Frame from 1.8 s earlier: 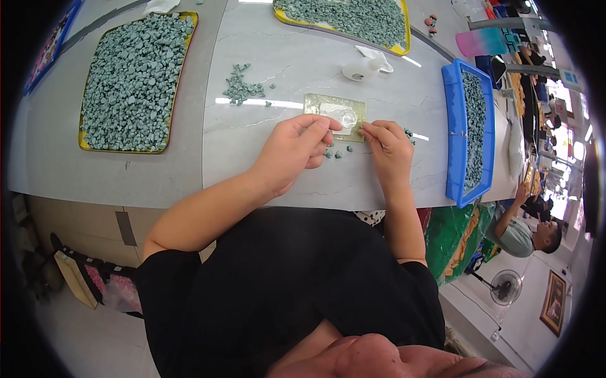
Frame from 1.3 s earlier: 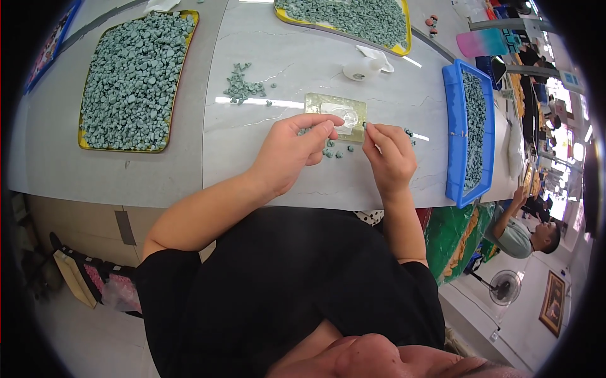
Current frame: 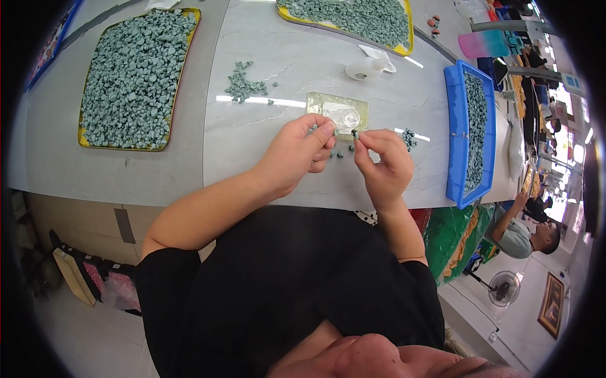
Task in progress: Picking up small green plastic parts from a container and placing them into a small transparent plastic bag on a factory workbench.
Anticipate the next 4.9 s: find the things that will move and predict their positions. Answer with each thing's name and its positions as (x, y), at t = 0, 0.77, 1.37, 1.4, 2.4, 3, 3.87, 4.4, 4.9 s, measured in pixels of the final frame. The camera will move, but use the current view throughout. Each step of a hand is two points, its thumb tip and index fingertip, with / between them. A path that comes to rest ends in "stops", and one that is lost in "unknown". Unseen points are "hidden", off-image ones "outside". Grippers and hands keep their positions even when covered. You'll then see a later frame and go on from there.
small green plastic part: (355, 133) (342, 137) (345, 141) (345, 141) hidden hidden hidden hidden hidden
small green plastic part: hidden hidden hidden hidden hidden hidden (351, 146) (352, 121) (359, 127)
left hand: (330, 124)/(334, 131) (334, 129)/(335, 135) (336, 139)/(332, 139) (336, 139)/(332, 140) (333, 137)/(323, 144) (329, 123)/(341, 125) (345, 148)/(346, 148) (330, 130)/(337, 129) (326, 124)/(329, 129)
right hand: (358, 139)/(362, 135) (344, 146)/(349, 142) (344, 147)/(348, 141) (342, 148)/(348, 140) (378, 131)/(379, 122) (393, 136)/(395, 127) (357, 151)/(357, 142) (360, 132)/(359, 121) (363, 134)/(362, 132)

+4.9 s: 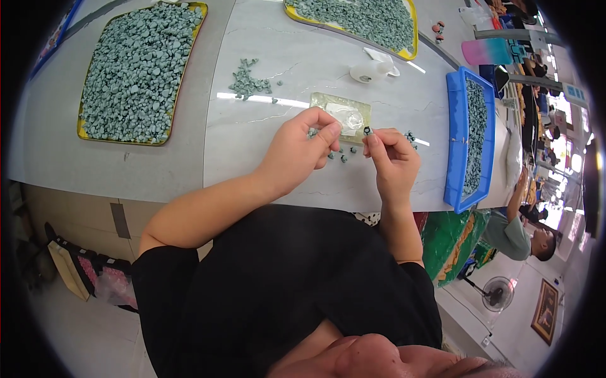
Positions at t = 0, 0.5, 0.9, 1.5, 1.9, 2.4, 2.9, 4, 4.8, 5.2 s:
small green plastic part: (367, 130) (353, 139) (348, 143) (353, 142) hidden hidden hidden hidden hidden hidden
small green plastic part: hidden hidden hidden hidden hidden hidden (354, 142) (370, 129) (345, 140) (343, 149)
left hand: (337, 126)/(339, 132) (342, 128)/(343, 142) (343, 136)/(337, 148) (346, 143)/(341, 149) (342, 146)/(339, 155) (345, 131)/(349, 135) (348, 138)/(349, 142) (339, 127)/(337, 146) (338, 131)/(338, 148) (340, 138)/(333, 153)
right hand: (371, 138)/(370, 136) (353, 146)/(359, 139) (350, 148)/(353, 146) (353, 149)/(357, 141) (408, 135)/(406, 125) (403, 134)/(403, 126) (358, 148)/(360, 140) (369, 138)/(373, 132) (348, 149)/(352, 142) (344, 155)/(348, 150)

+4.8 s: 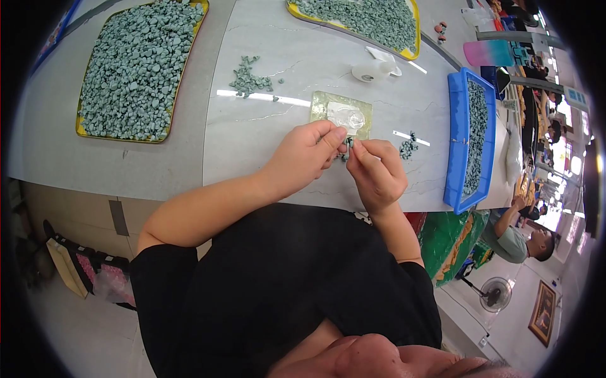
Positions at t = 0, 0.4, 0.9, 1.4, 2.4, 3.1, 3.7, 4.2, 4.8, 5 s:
small green plastic part: hidden hidden hidden hidden hidden (378, 137) (361, 128) (354, 124) (355, 136) (344, 139)
left hand: (342, 131)/(341, 149) (344, 138)/(336, 153) (348, 145)/(342, 153) (349, 157)/(346, 154) (343, 152)/(335, 169) (341, 137)/(345, 139) (336, 141)/(343, 141) (332, 130)/(343, 126) (330, 124)/(329, 139) (329, 122)/(321, 142)
right hand: (352, 149)/(356, 142) (347, 155)/(351, 150) (352, 153)/(357, 148) (356, 152)/(363, 141) (389, 136)/(389, 128) (378, 142)/(384, 131) (365, 137)/(367, 130) (360, 133)/(362, 125) (356, 144)/(359, 140) (346, 146)/(351, 142)

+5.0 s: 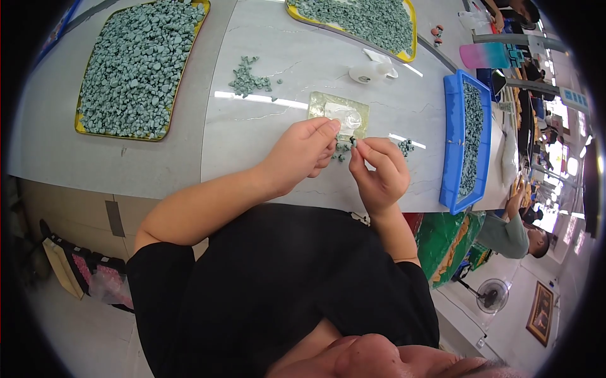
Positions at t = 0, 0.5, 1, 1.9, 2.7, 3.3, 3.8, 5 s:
small green plastic part: (352, 140) (337, 142) (333, 144) (344, 140) (410, 142) hidden hidden hidden
small green plastic part: hidden hidden hidden hidden hidden (398, 117) (395, 118) (359, 127)
left hand: (338, 122)/(330, 142) (336, 123)/(317, 151) (329, 126)/(323, 157) (336, 142)/(330, 158) (331, 145)/(332, 159) (328, 118)/(335, 133) (333, 125)/(341, 130) (337, 135)/(343, 136)
right hand: (354, 147)/(359, 143) (339, 152)/(345, 144) (335, 149)/(336, 148) (345, 147)/(351, 138) (414, 138)/(417, 132) (408, 133)/(411, 127) (397, 126)/(396, 119) (362, 137)/(365, 129)

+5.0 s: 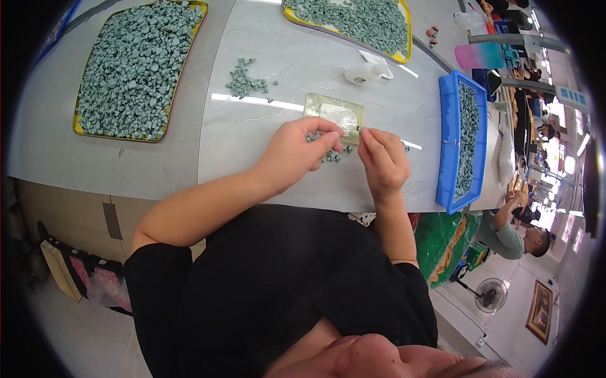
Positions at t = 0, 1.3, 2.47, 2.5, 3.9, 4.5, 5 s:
small green plastic part: (359, 129) (347, 139) (340, 147) (341, 147) hidden hidden hidden
small green plastic part: hidden hidden hidden hidden (358, 150) (350, 133) (343, 124)
left hand: (337, 136)/(344, 137) (327, 124)/(318, 150) (334, 141)/(329, 158) (335, 141)/(331, 158) (337, 142)/(338, 157) (333, 142)/(339, 146) (316, 119)/(323, 129)
right hand: (362, 138)/(365, 130) (344, 149)/(348, 145) (335, 152)/(342, 144) (337, 152)/(344, 144) (363, 149)/(363, 139) (354, 143)/(355, 137) (349, 136)/(349, 129)

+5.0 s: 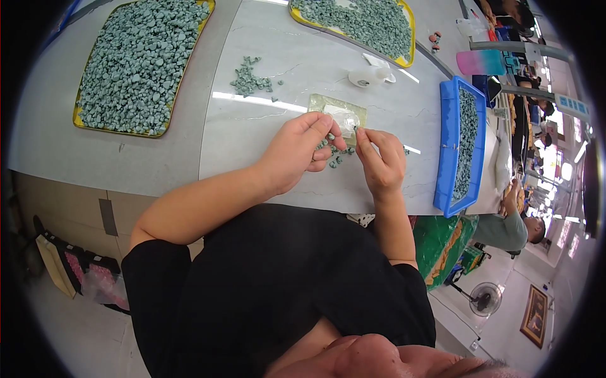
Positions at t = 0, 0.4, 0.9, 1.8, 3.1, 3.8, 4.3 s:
small green plastic part: (356, 128) (369, 135) (354, 141) (332, 144) (338, 151) (410, 151) hidden
left hand: (332, 122)/(338, 131) (340, 132)/(347, 134) (336, 125)/(335, 139) (331, 126)/(323, 146) (335, 141)/(324, 147) (349, 145)/(334, 160) (341, 134)/(349, 142)
right hand: (361, 139)/(362, 132) (371, 142)/(370, 139) (357, 147)/(361, 144) (333, 152)/(335, 150) (334, 155)/(341, 152) (413, 150)/(414, 144) (396, 142)/(396, 135)

